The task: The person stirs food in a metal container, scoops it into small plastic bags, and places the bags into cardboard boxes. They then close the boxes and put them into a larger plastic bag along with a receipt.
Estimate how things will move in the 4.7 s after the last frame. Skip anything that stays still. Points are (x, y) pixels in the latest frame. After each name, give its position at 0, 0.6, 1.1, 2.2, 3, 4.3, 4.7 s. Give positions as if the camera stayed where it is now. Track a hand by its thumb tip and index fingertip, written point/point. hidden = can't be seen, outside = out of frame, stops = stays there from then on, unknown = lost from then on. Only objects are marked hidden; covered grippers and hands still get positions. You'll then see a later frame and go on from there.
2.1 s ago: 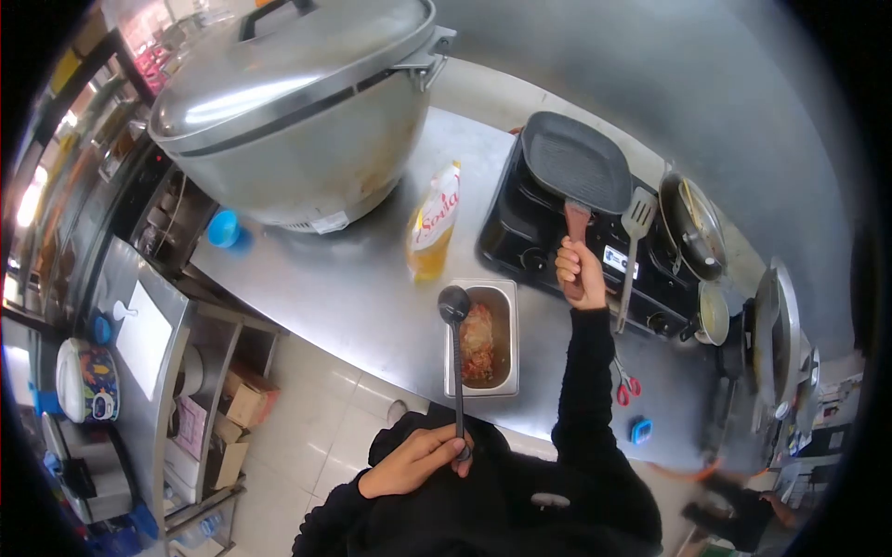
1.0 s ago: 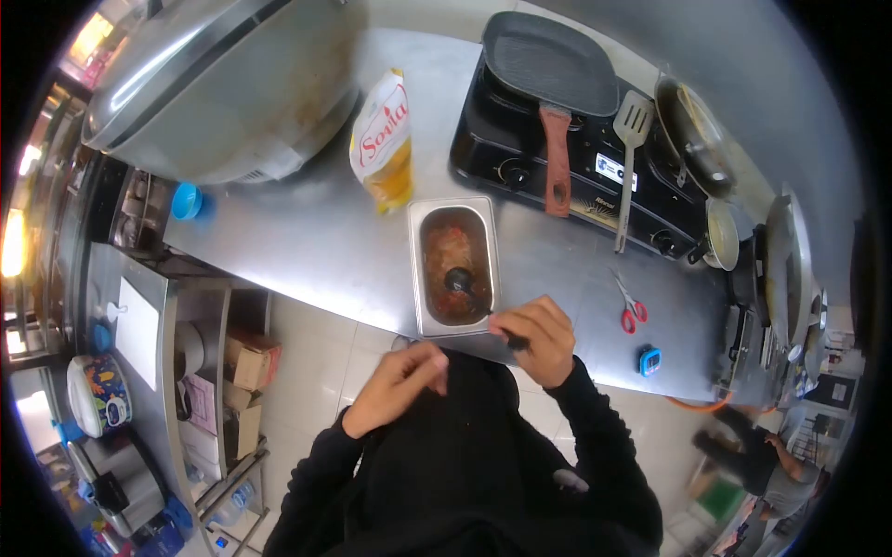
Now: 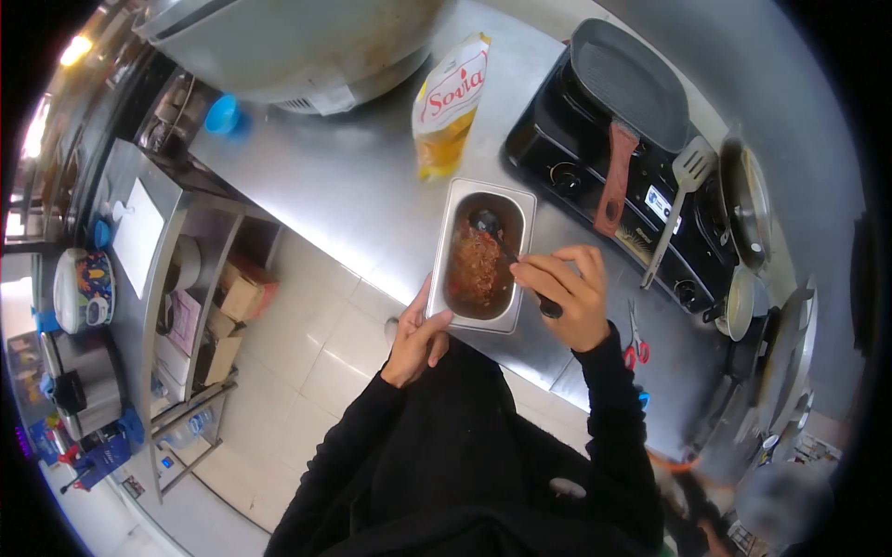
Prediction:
rectangular steel sauce container: (482, 256) (345, 361) (277, 530) outside outside (95, 495) (74, 463)
small black ladle: (513, 260) (407, 362) (281, 489) outside (168, 551) (98, 484) (81, 462)
left hand: (447, 316)/(436, 273) (347, 426)/(327, 386) outside/(295, 542) outside outside (102, 506)/(100, 500) (78, 470)/(77, 465)
right hand: (532, 286)/(521, 270) (376, 396)/(372, 397) (271, 538)/(265, 542) outside outside (90, 493)/(91, 493) (72, 466)/(71, 467)

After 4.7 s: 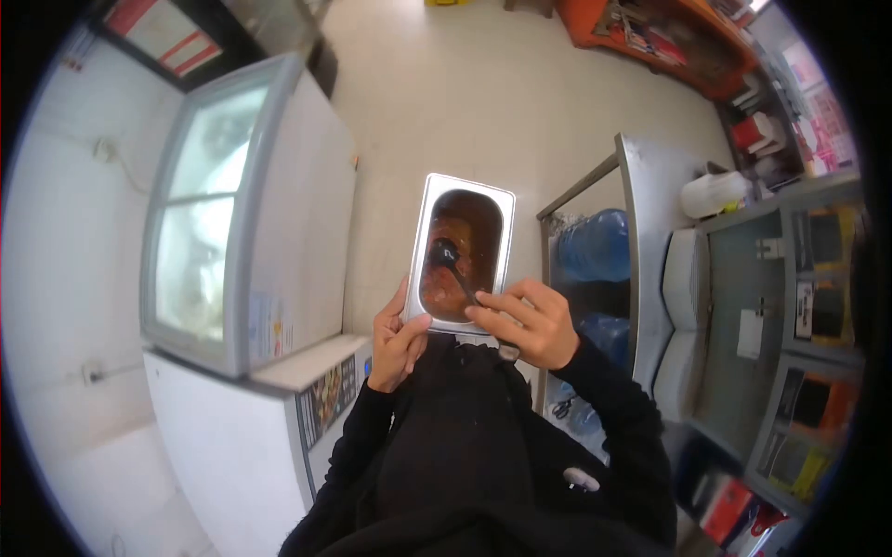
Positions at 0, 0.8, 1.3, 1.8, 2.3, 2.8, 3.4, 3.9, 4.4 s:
rectangular steel sauce container: (461, 255) outside outside (715, 28) (764, 71) (796, 112) (808, 130) stops
small black ladle: (468, 290) (597, 23) (636, 10) (707, 48) (755, 86) (786, 123) (800, 139) stops
left hand: (432, 297)/(421, 254) outside outside (702, 16)/(703, 21) (757, 61)/(757, 66) (790, 101)/(790, 105) (804, 122)/(802, 123) (804, 124)/(802, 125) (805, 130)/(804, 133)
right hand: (509, 292)/(492, 275) outside outside (721, 30)/(719, 24) (771, 76)/(771, 71) (797, 113)/(799, 109) (812, 133)/(812, 127) (821, 137)/(822, 135) (813, 129)/(812, 127)

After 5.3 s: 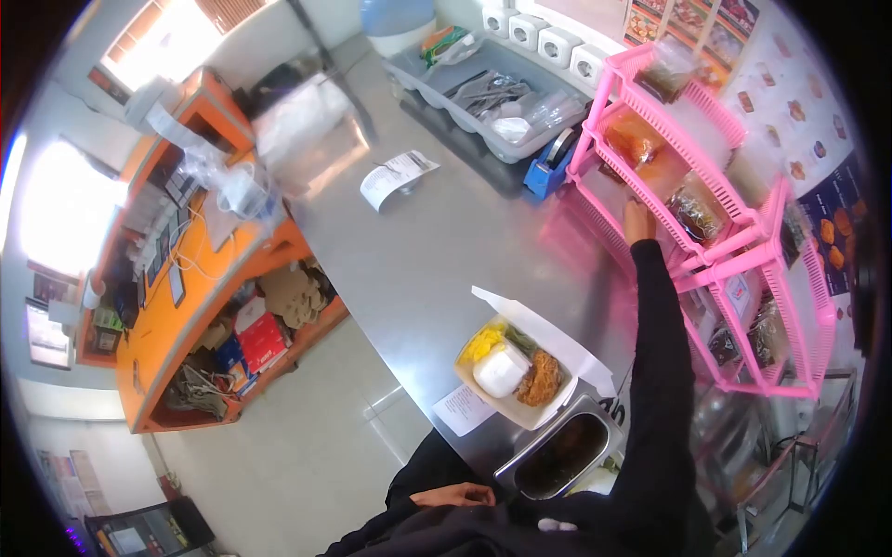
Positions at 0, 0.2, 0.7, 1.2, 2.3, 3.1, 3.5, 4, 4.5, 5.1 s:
small clear zip bag: hidden hidden (639, 242) (638, 236) (644, 272) (571, 551) (566, 553) outside outside (516, 554)
left hand: (485, 509)/(490, 508) (485, 506)/(489, 506) (485, 513)/(488, 512) (487, 519)/(490, 519) (443, 476)/(445, 468) (540, 555)/(543, 548) (541, 542)/(537, 545) outside outside (499, 555)/(509, 542)
right hand: (630, 210)/(630, 203) (627, 214)/(631, 205) (639, 242)/(646, 236) (647, 246)/(645, 237) (643, 287)/(643, 274) (549, 554)/outside (581, 556)/outside outside outside (557, 552)/(545, 532)

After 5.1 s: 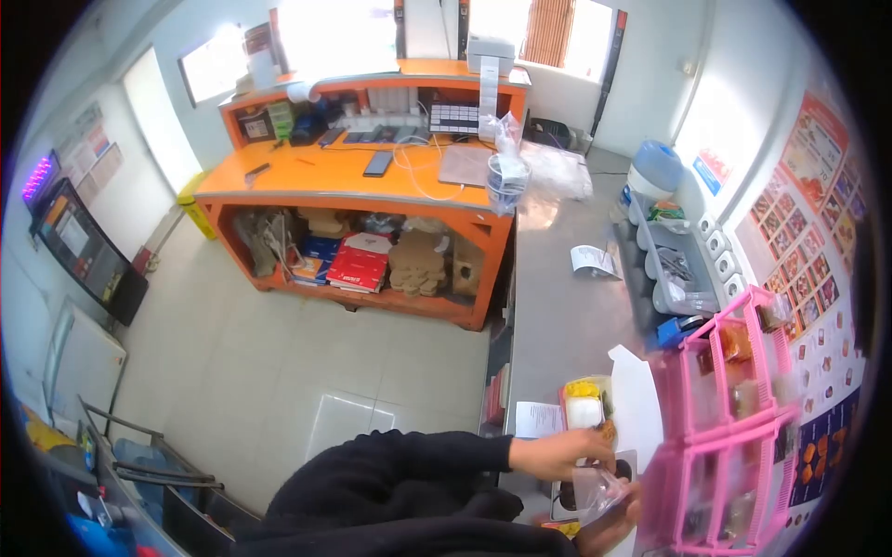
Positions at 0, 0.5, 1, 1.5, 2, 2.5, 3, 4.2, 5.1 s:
small black ladle: (587, 487) (587, 487) (587, 487) (587, 487) (606, 495) (601, 491) (595, 503) (639, 516) (657, 499)
small clear zip bag: (596, 493) (581, 535) (589, 519) (620, 434) (583, 427) (577, 434) (582, 436) (607, 468) (631, 472)
left hand: (593, 482)/(609, 470) (601, 515)/(597, 514) (613, 503)/(602, 506) (625, 428)/(623, 437) (596, 416)/(585, 433) (591, 430)/(573, 448) (592, 432)/(583, 444) (599, 481)/(613, 471) (618, 487)/(646, 465)
right hand: (633, 495)/(625, 481) (618, 537)/(603, 533) (626, 522)/(617, 522) (606, 499)/(626, 482) (595, 501)/(607, 494) (584, 505)/(596, 498) (598, 514)/(592, 511) (655, 548)/(649, 543) (620, 531)/(642, 529)

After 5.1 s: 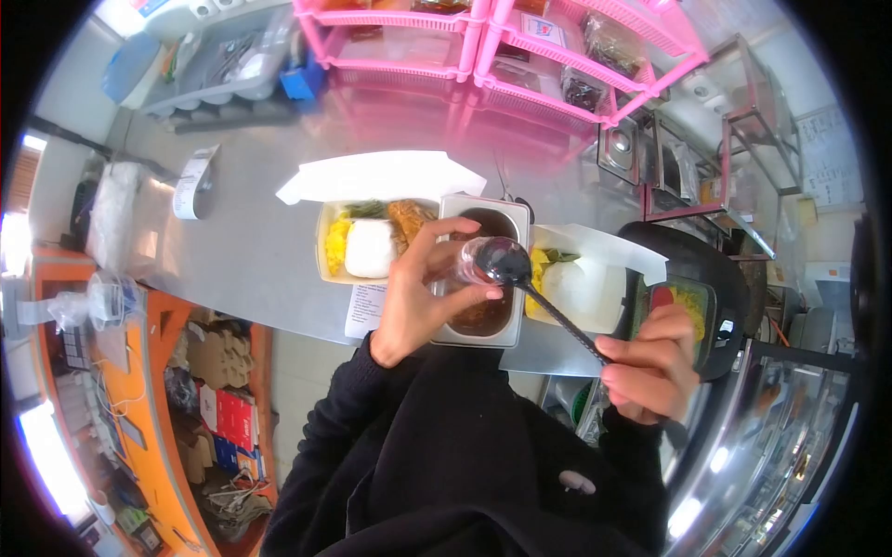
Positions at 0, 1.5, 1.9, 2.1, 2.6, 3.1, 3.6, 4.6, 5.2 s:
small black ladle: (560, 317) (481, 327) stops
small clear zip bag: (477, 265) (456, 279) (480, 285) (476, 291) (481, 269) (470, 278) (496, 248) (487, 250) (480, 238)
left hand: (494, 295)/(472, 228) (464, 292)/(437, 232) (482, 289)/(476, 231) (476, 289)/(479, 227) (464, 278)/(470, 250) (463, 271)/(472, 236) (486, 255)/(495, 234) (477, 237)/(480, 208) (466, 226)/(467, 221)
right hand: (582, 392)/(603, 369) (524, 297)/(513, 282) (520, 275)/(507, 270) (509, 278)/(511, 267) (516, 267)/(518, 259) (495, 279)/(502, 267) (530, 235)/(543, 244) (518, 255)/(523, 260) (506, 237)/(508, 229)

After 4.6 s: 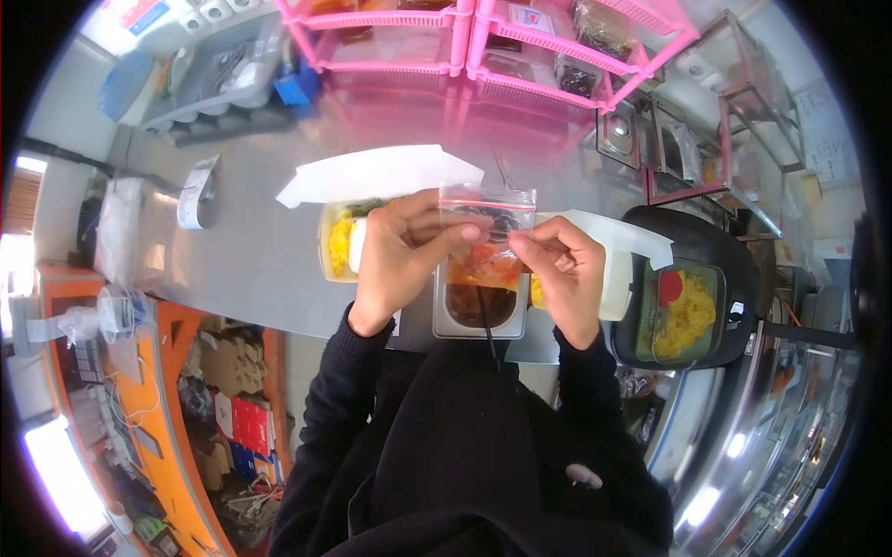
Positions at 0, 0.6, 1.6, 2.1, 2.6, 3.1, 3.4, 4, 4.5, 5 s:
rectangular steel sauce container: (482, 278) (482, 278) (482, 278) (482, 278) (482, 278) (482, 278) (482, 278) (498, 241) (542, 161) (558, 106)
small clear zip bag: (486, 240) (479, 228) (429, 242) (417, 218) (369, 236) (389, 260) (404, 260) (411, 254) (411, 254) hidden
steel container lid: (617, 132) (617, 132) (617, 132) (617, 132) (617, 132) (617, 132) (617, 132) (617, 132) (620, 130) (642, 123)
left hand: (472, 226)/(474, 197) (460, 216)/(462, 211) (424, 234)/(425, 223) (402, 236)/(408, 223) (364, 245)/(362, 236) (393, 268)/(385, 246) (402, 261)/(402, 251) (458, 307)/(447, 256) (516, 218)/(493, 188) (515, 126)/(504, 115)
right hand: (515, 242)/(521, 246) (501, 224)/(503, 216) (460, 233)/(465, 226) (449, 202)/(448, 199) (382, 248)/(381, 234) (392, 252)/(396, 241) (556, 144)/(562, 136) (666, 209)/(667, 205) (627, 164)/(626, 161) (665, 141)/(665, 134)

